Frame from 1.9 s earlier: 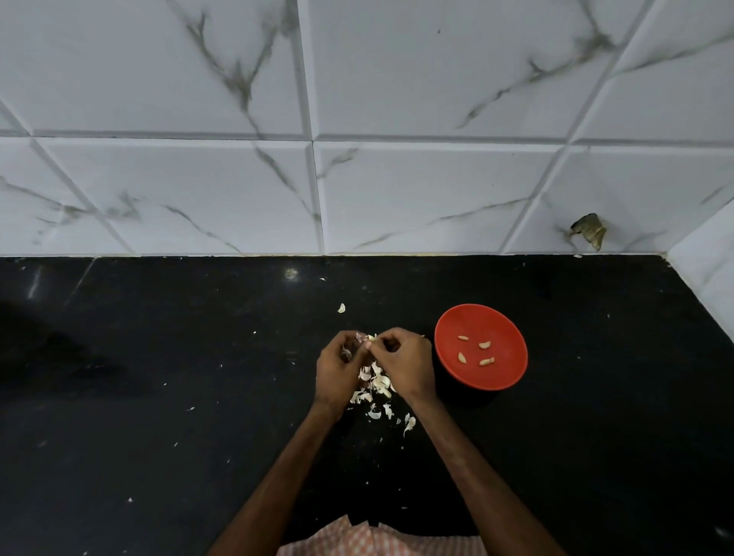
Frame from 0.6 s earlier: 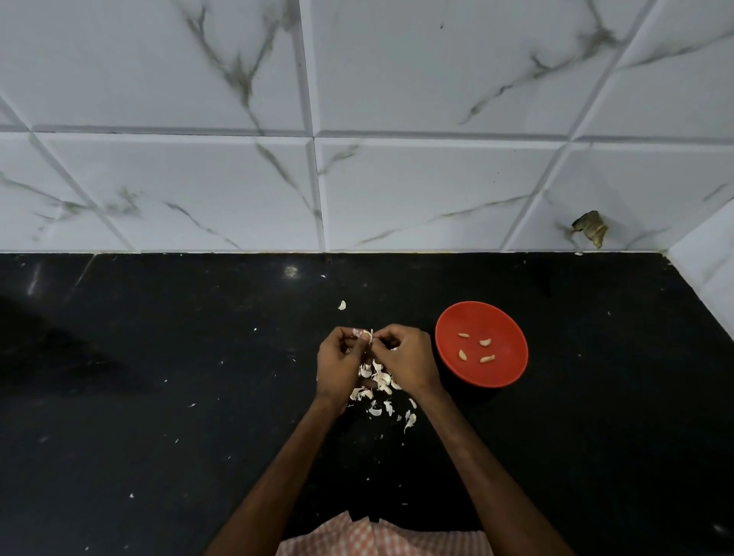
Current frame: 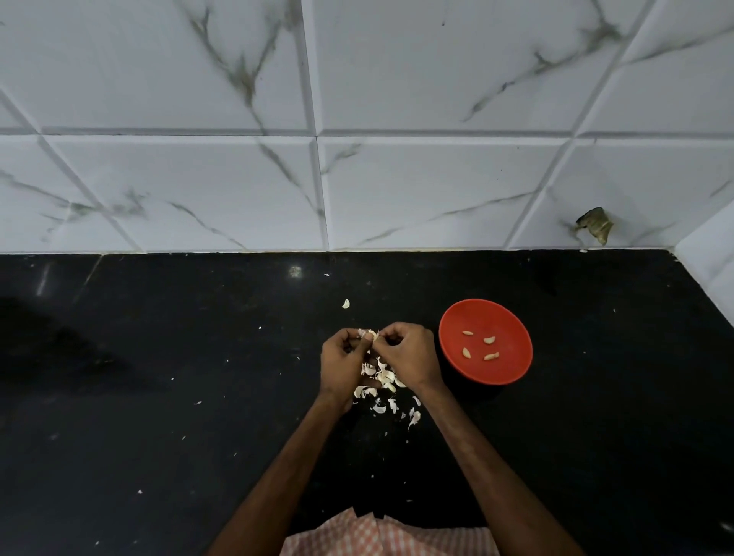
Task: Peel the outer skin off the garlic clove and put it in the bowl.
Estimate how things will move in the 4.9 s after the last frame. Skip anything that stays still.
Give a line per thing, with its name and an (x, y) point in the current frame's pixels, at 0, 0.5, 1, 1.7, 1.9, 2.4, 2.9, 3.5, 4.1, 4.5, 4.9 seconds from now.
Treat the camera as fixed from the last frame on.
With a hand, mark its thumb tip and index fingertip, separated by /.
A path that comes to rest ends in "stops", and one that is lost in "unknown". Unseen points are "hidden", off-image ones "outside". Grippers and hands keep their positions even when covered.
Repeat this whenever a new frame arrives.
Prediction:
small garlic clove: (369, 335) (374, 332) (368, 332) (371, 335) (370, 343) (446, 337) (451, 342) (456, 346) stops
left hand: (371, 336)/(371, 339) (371, 336)/(374, 334) (367, 340)/(361, 340) (374, 344)/(368, 338) (377, 346)/(368, 348) (412, 354)/(407, 351) (379, 380)/(372, 365) (371, 389)/(365, 384) (365, 378)/(355, 373) (362, 373)/(364, 366) (367, 371)/(357, 373)
right hand: (371, 337)/(376, 339) (375, 335)/(379, 337) (393, 356)/(395, 356) (387, 325)/(372, 331) (378, 336)/(371, 338) (449, 337)/(440, 322) (457, 323)/(454, 313) (401, 379)/(396, 377) (381, 383)/(378, 364) (388, 377)/(386, 360) (399, 366)/(394, 352)

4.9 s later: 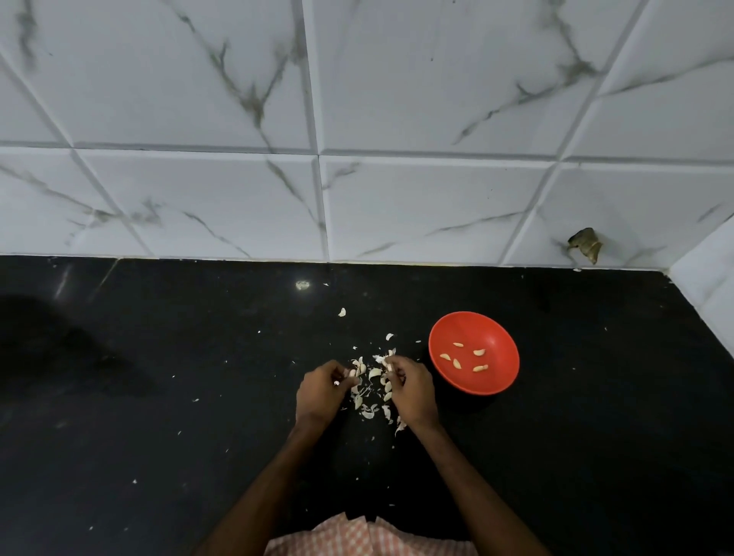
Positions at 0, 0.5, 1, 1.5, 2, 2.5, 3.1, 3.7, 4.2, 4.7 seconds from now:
left hand: (357, 377)/(348, 378) (361, 371)/(354, 362) (358, 355)/(357, 361) (360, 350)/(360, 362) (360, 349)/(363, 363) (361, 363)/(367, 368) (362, 363)/(363, 366) (358, 358)/(363, 362) (368, 363)/(369, 355) (363, 361)/(365, 362)
right hand: (389, 374)/(385, 359) (376, 375)/(371, 364) (365, 363)/(360, 360) (370, 361)/(365, 361) (367, 359)/(365, 360) (381, 365)/(376, 363) (416, 381)/(411, 359) (368, 362)/(369, 365) (377, 357)/(374, 353) (366, 363)/(370, 364)

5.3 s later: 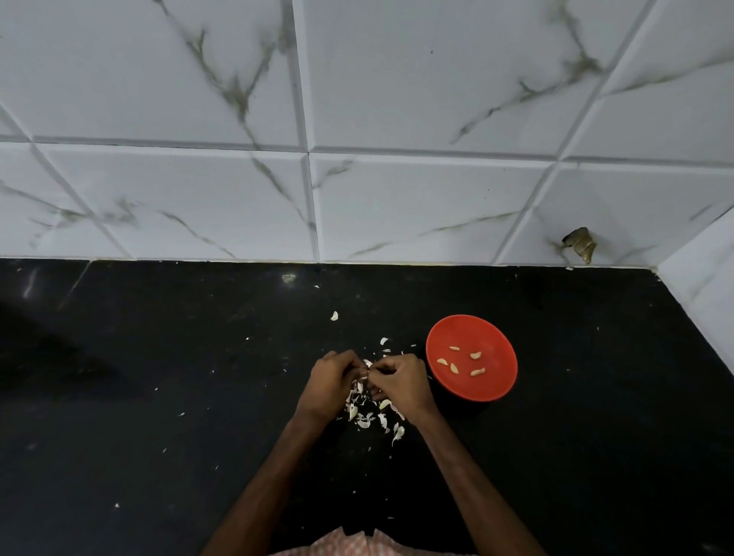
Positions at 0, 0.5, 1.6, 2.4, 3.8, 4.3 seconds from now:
garlic clove: (367, 366) (363, 358) (363, 367) (364, 347) (360, 354) (366, 363)
left hand: (360, 371)/(363, 374) (359, 356)/(357, 353) (361, 365)/(362, 365) (363, 353)/(365, 342) (357, 354)/(357, 356) (362, 364)/(360, 367)
right hand: (369, 374)/(366, 375) (369, 359)/(366, 364) (362, 366)/(366, 370) (369, 348)/(368, 351) (365, 355)/(361, 350) (372, 360)/(366, 359)

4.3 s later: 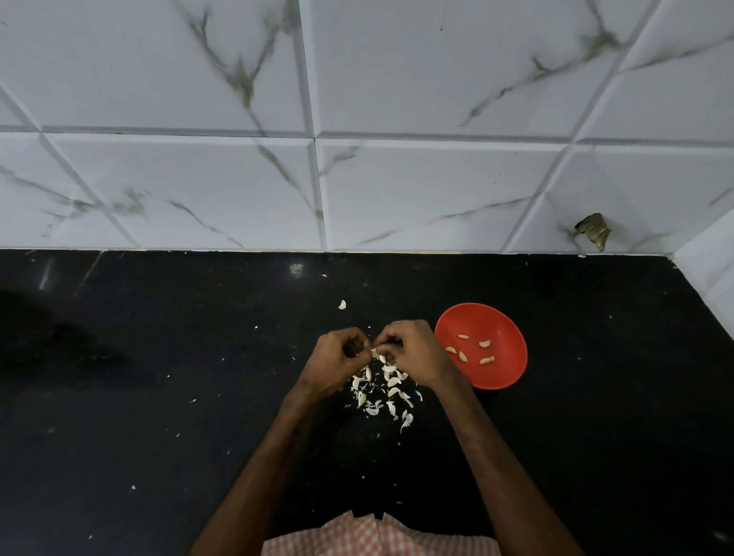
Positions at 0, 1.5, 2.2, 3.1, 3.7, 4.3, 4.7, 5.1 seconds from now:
garlic clove: (374, 351) (378, 334) (382, 335) (374, 332) (384, 329) (379, 329) stops
left hand: (370, 351)/(368, 354) (370, 327)/(374, 328) (374, 338)/(377, 340) (368, 331)/(374, 334) (367, 349)/(377, 332) (373, 333)/(371, 325) stops
right hand: (380, 348)/(374, 346) (385, 332)/(379, 330) (389, 331)/(382, 329) (380, 336)/(376, 327) (388, 331)/(382, 320) (383, 336)/(380, 330) stops

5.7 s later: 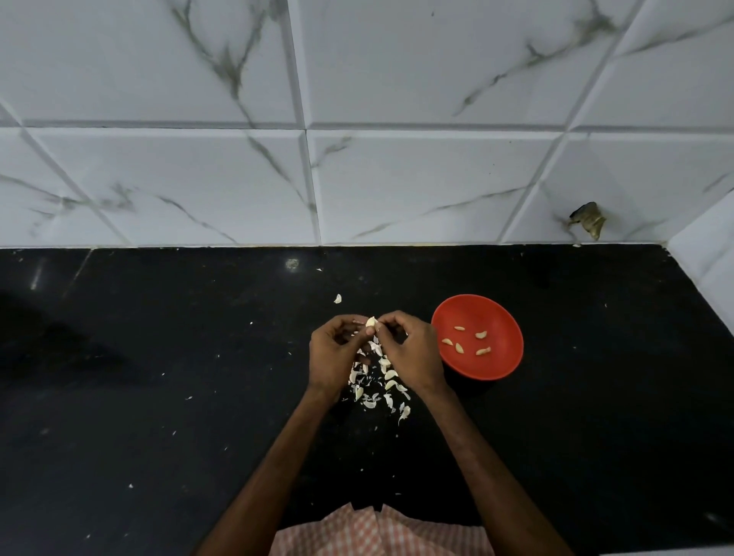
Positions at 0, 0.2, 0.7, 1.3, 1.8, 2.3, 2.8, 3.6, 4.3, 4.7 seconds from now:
garlic clove: (372, 322) (372, 323) (369, 323) (371, 326) (370, 325) (369, 321) (365, 326) (416, 324) (457, 331) (457, 331)
left hand: (371, 328)/(367, 323) (374, 328)/(371, 321) (370, 326)/(369, 320) (369, 330)/(370, 326) (373, 330)/(370, 323) (373, 332)/(374, 324) (369, 334)/(367, 326) (419, 337)/(407, 326) (377, 397)/(374, 373) (362, 383)/(363, 387)
right hand: (380, 326)/(376, 327) (382, 323)/(378, 324) (375, 329)/(374, 313) (386, 321)/(383, 318) (384, 321)/(382, 316) (383, 318)/(382, 314) (392, 331)/(388, 323) (456, 311)/(420, 303) (417, 359)/(407, 353) (395, 384)/(389, 374)

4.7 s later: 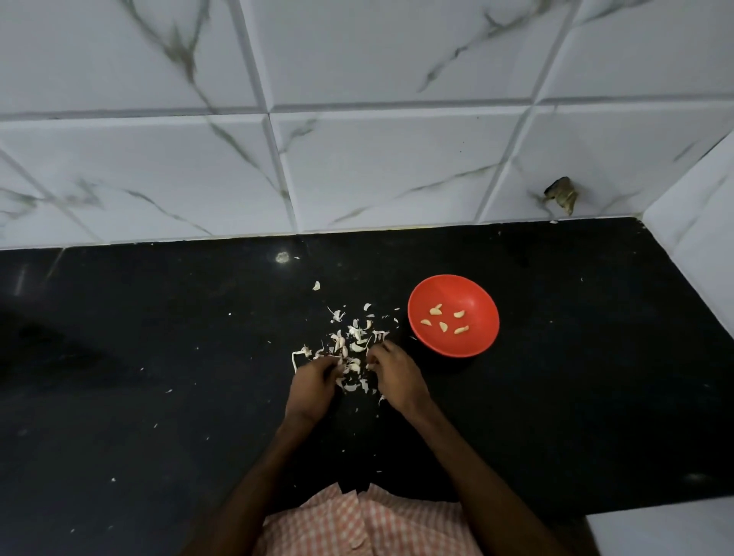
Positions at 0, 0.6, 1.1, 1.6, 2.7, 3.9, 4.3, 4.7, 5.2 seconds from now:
garlic clove: hidden hidden (344, 343) (348, 340) (345, 336) (337, 329) (328, 324) (343, 325) (348, 323)
left hand: (342, 367)/(343, 371) (332, 353)/(331, 342) (346, 345)/(345, 336) (342, 343)/(346, 339) (341, 339)/(340, 348) (337, 329)/(337, 340) (321, 329)/(327, 339) (333, 329)/(339, 343) (343, 328)/(340, 328)
right hand: (374, 366)/(369, 357) (367, 349)/(365, 339) (362, 343)/(357, 341) (355, 341)/(351, 340) (350, 335)/(345, 335) (343, 332)/(336, 328) (349, 325)/(344, 325) (351, 321)/(347, 317) (350, 324)/(349, 327)

